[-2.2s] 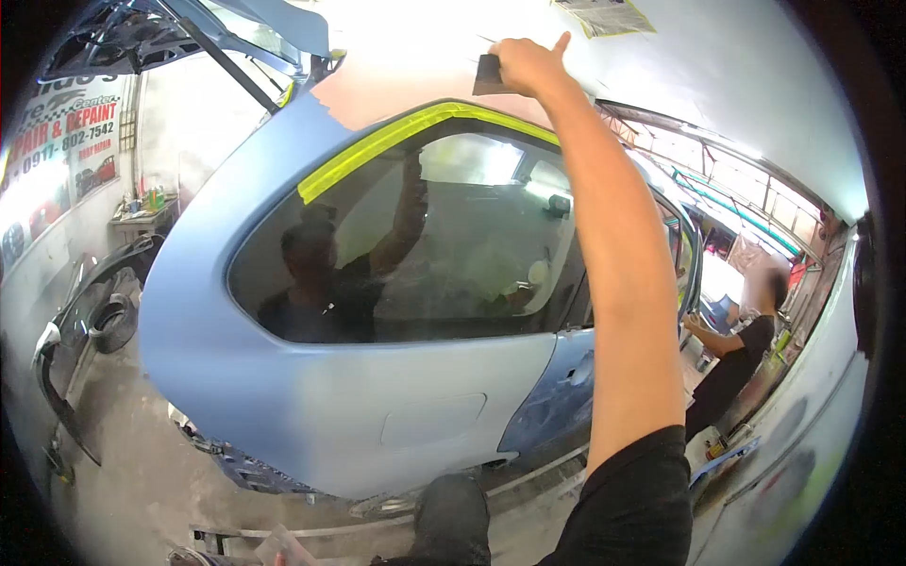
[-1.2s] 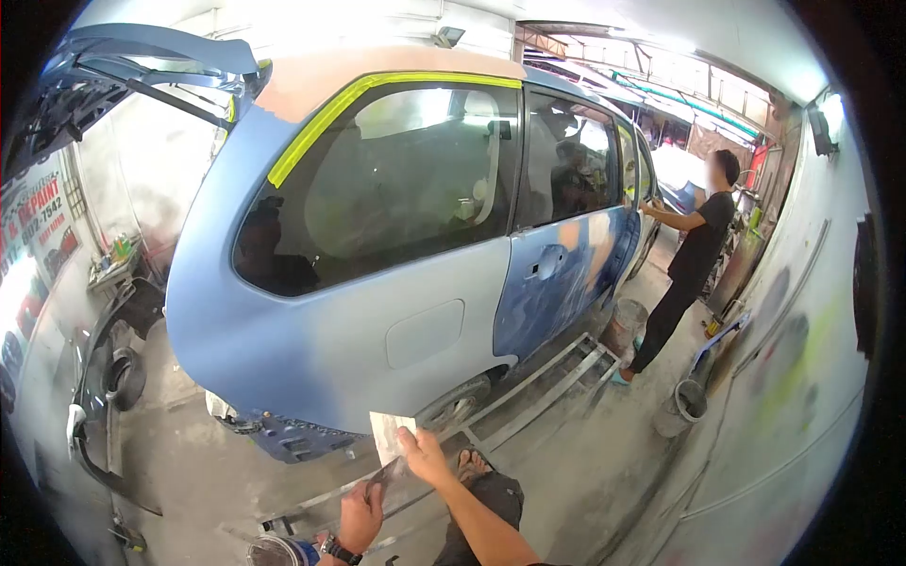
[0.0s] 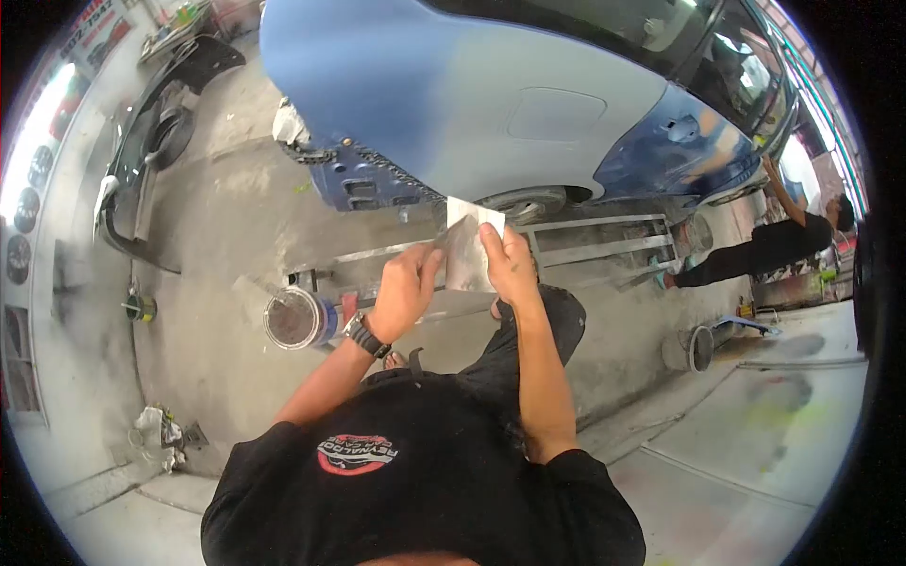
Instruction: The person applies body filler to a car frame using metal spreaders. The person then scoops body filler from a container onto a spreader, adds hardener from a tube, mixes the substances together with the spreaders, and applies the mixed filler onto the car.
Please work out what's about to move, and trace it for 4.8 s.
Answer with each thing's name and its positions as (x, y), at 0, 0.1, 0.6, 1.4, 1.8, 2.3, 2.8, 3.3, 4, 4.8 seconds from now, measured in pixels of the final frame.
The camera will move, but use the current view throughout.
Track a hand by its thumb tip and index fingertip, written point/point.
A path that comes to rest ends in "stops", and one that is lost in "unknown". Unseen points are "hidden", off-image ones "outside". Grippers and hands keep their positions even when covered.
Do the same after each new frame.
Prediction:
wide metal spreader: (474, 243) (462, 267) (482, 253) (454, 296) (425, 291) (396, 295) (393, 289) (379, 311) (378, 321) (379, 259)
smaller metal spreader: (450, 241) (432, 239) (388, 249) (417, 235) (378, 272) (342, 271) (372, 275) (369, 258) (368, 246) (374, 289)
left hand: (437, 256)/(434, 251) (420, 248)/(414, 247) (384, 259)/(378, 262) (417, 241)/(404, 259) (371, 279)/(383, 284) (326, 267)/(332, 265) (361, 278)/(380, 289) (312, 260)/(359, 239) (321, 251)/(360, 234) (361, 289)/(379, 316)
right hand: (484, 224)/(481, 238) (468, 250)/(474, 262) (497, 239)/(507, 221) (446, 271)/(427, 272) (423, 307)/(422, 282) (409, 320)/(401, 289) (407, 312)/(388, 275) (395, 336)/(373, 292) (404, 342)/(382, 305) (396, 276)/(386, 246)

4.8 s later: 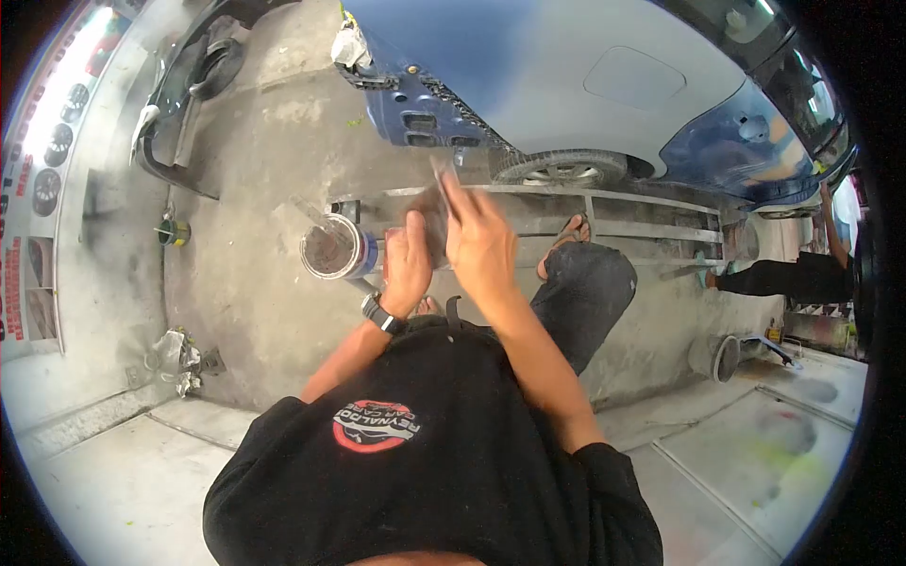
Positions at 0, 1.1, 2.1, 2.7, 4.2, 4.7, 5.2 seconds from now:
wide metal spreader: (443, 184) (476, 175) (470, 176) (506, 226) (513, 264) (514, 242) (481, 260)
smaller metal spreader: (429, 219) (402, 184) (445, 206) (469, 222) (456, 189) (448, 233) (439, 204)
left hand: (415, 216)/(430, 250) (373, 182)/(398, 174) (447, 213)/(454, 223) (471, 232)/(472, 224) (445, 210)/(445, 200) (433, 258)/(442, 231) (435, 209)/(432, 205)
right hand: (459, 205)/(453, 171) (481, 223)/(477, 182) (478, 228)/(480, 182) (520, 199)/(517, 195) (504, 232)/(495, 240) (534, 226)/(538, 219) (493, 241)/(491, 241)

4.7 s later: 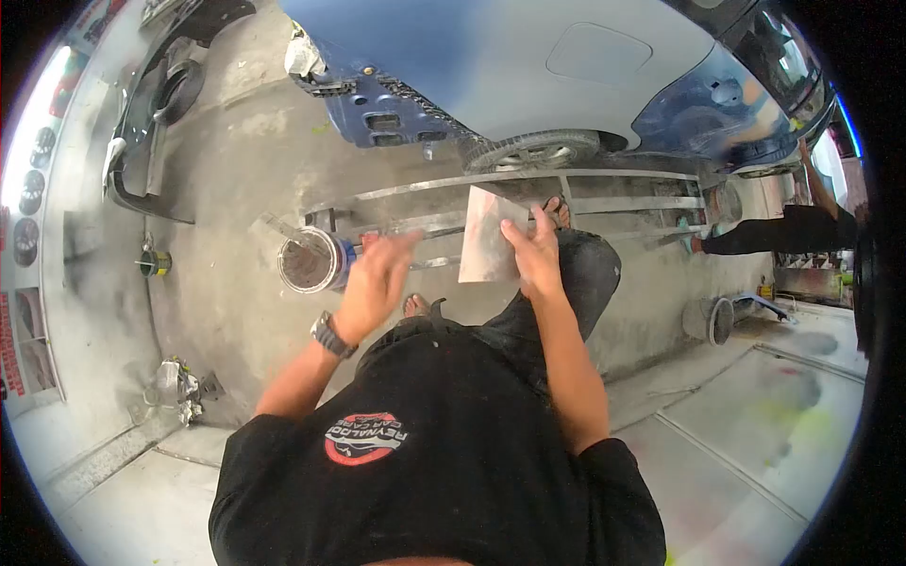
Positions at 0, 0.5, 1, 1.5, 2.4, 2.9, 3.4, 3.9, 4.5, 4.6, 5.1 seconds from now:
wide metal spreader: (490, 236) (457, 260) (419, 261) (437, 258) (426, 203) (473, 178) (477, 218) (427, 226) (474, 183) (466, 191) (476, 222)
smaller metal spreader: (419, 238) (407, 208) (392, 263) (372, 256) (399, 202) (413, 204) (389, 206) (388, 226) (355, 250) (364, 263) (366, 249)
left hand: (407, 264)/(413, 236) (403, 214)/(400, 210) (397, 270)/(400, 271) (361, 241)/(351, 244) (368, 209)/(411, 187) (419, 218)/(418, 194) (398, 217)/(386, 213) (378, 241)/(400, 243) (330, 255)/(341, 243) (356, 264)/(360, 269) (360, 260)/(358, 242)
right hand: (508, 217)/(512, 209) (466, 240)/(465, 239) (425, 268)/(430, 263) (442, 264)/(440, 258) (419, 244)/(422, 227) (471, 193)/(471, 182) (506, 186)/(483, 192) (441, 247)/(444, 232) (501, 157)/(491, 156) (492, 159)/(484, 156) (486, 198)/(471, 205)

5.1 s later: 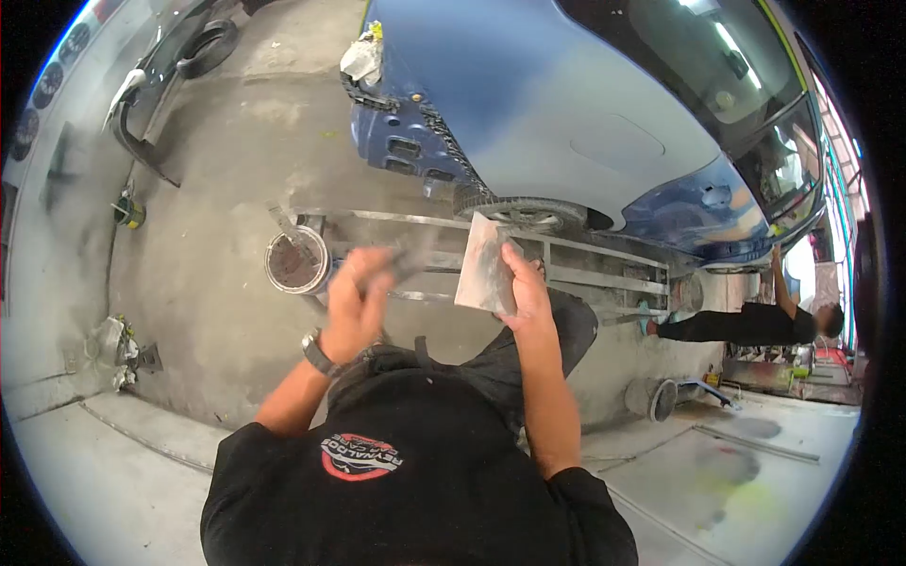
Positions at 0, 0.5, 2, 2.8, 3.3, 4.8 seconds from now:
wide metal spreader: (487, 266) (463, 286) (484, 264) (434, 263) (328, 268) (233, 270)
smaller metal spreader: (396, 265) (426, 248) (403, 276) (350, 313) (325, 331) (256, 296)
long flat stirring stick: (285, 229) (285, 229) (285, 229) (285, 229) (285, 229) (325, 246)
left hand: (389, 273)/(391, 256) (403, 275)/(420, 248) (399, 275)/(403, 264) (329, 384)/(349, 392) (299, 327)/(326, 312) (244, 306)/(248, 291)
right hand: (504, 248)/(485, 250) (468, 297)/(470, 279) (512, 241)/(490, 243) (454, 257)/(450, 261) (355, 263)/(345, 266) (329, 226)/(329, 234)

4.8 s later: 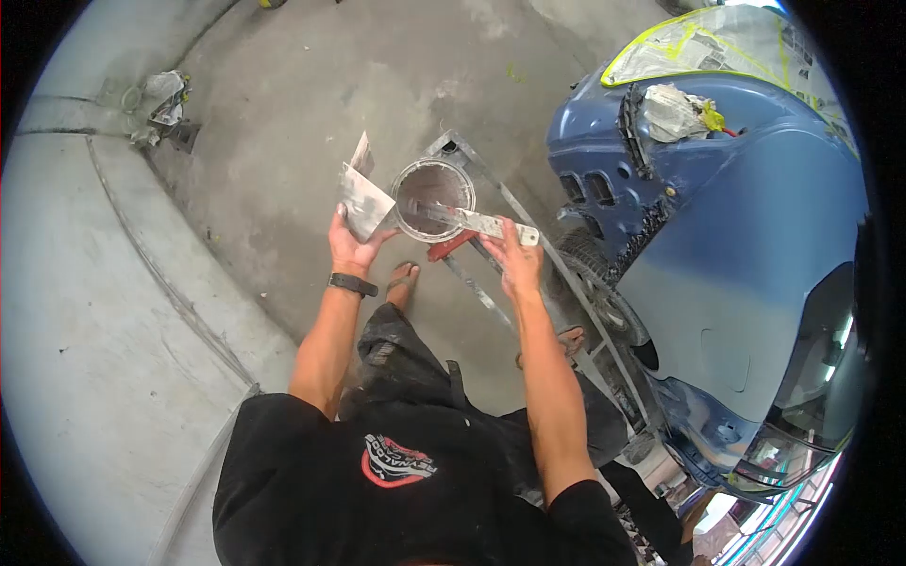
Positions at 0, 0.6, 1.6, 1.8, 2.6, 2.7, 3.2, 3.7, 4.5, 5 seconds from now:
wide metal spreader: (361, 156) (415, 143) (463, 137) (427, 140) (368, 321) (380, 327) (513, 273) (638, 360) (664, 380) (671, 381)
smaller metal spreader: (364, 204) (388, 183) (424, 179) (403, 180) (348, 364) (359, 363) (458, 310) (580, 359) (606, 378) (607, 381)
long flat stirring stick: (478, 222) (543, 255) (540, 357) (551, 300) (408, 165) stops
red hardener tube: (450, 246) (450, 246) (450, 246) (450, 246) (456, 240) (454, 242) (579, 343) (638, 468) (649, 458) (648, 461)
left hand: (344, 204)/(359, 190) (364, 168)/(381, 170) (398, 154)/(422, 160) (371, 163)/(400, 164) (324, 356)/(344, 349) (335, 354)/(355, 348) (433, 285)/(454, 296) (589, 330)/(594, 338) (620, 344)/(622, 359) (618, 343)/(620, 362)
right hand: (509, 220)/(495, 220) (642, 309)/(625, 294) (588, 469)/(596, 435) (640, 389)/(631, 349) (453, 235)/(454, 244) (450, 232)/(453, 239) (569, 339)/(571, 316) (663, 442)/(649, 420) (646, 424)/(638, 414) (649, 421)/(634, 410)

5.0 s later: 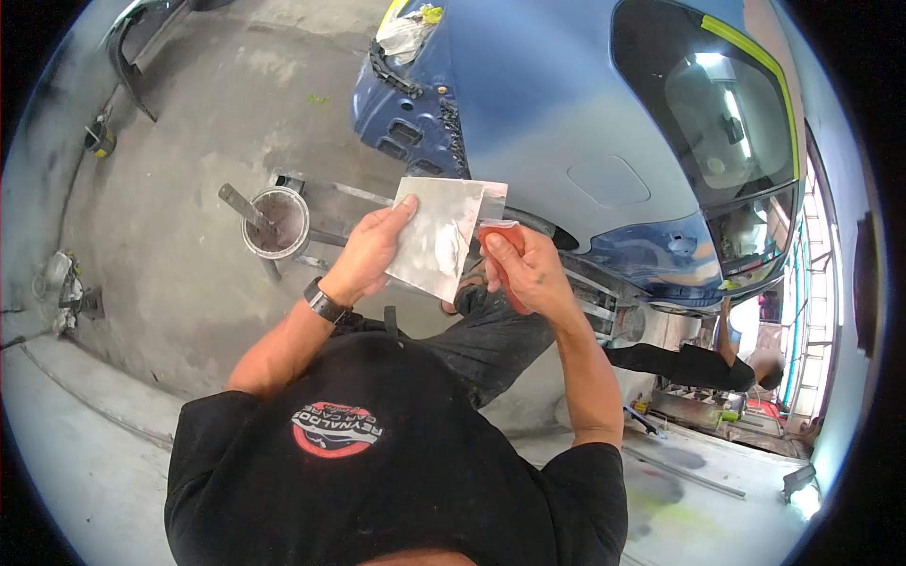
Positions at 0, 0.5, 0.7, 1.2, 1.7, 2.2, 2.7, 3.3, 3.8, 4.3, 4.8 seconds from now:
wide metal spreader: (493, 198) (496, 202) (496, 200) (431, 180) (257, 230) (277, 250) (513, 157) (601, 347) (614, 373) (646, 383) (604, 387)
smaller metal spreader: (433, 236) (438, 242) (439, 243) (401, 241) (267, 282) (286, 307) (446, 206) (554, 357) (564, 362) (605, 367) (608, 328)
red hardener tube: (504, 260) (497, 260) (489, 251) (498, 265) (357, 274) (318, 244) stops
left hand: (410, 201)/(434, 216) (415, 205)/(439, 222) (417, 204)/(441, 224) (376, 212)/(402, 222) (238, 283)/(252, 278) (252, 303)/(269, 293) (414, 174)/(447, 186) (559, 332)/(544, 345) (571, 340)/(570, 356) (611, 347)/(595, 364) (613, 313)/(598, 323)
right hand: (492, 237)/(480, 242) (483, 238)/(475, 251) (480, 239)/(483, 260) (490, 235)/(486, 246) (354, 265)/(354, 263) (366, 253)/(369, 247) (551, 330)/(538, 322) (585, 415)/(567, 374) (608, 386)/(609, 373) (634, 394)/(646, 380) (598, 400)/(605, 385)

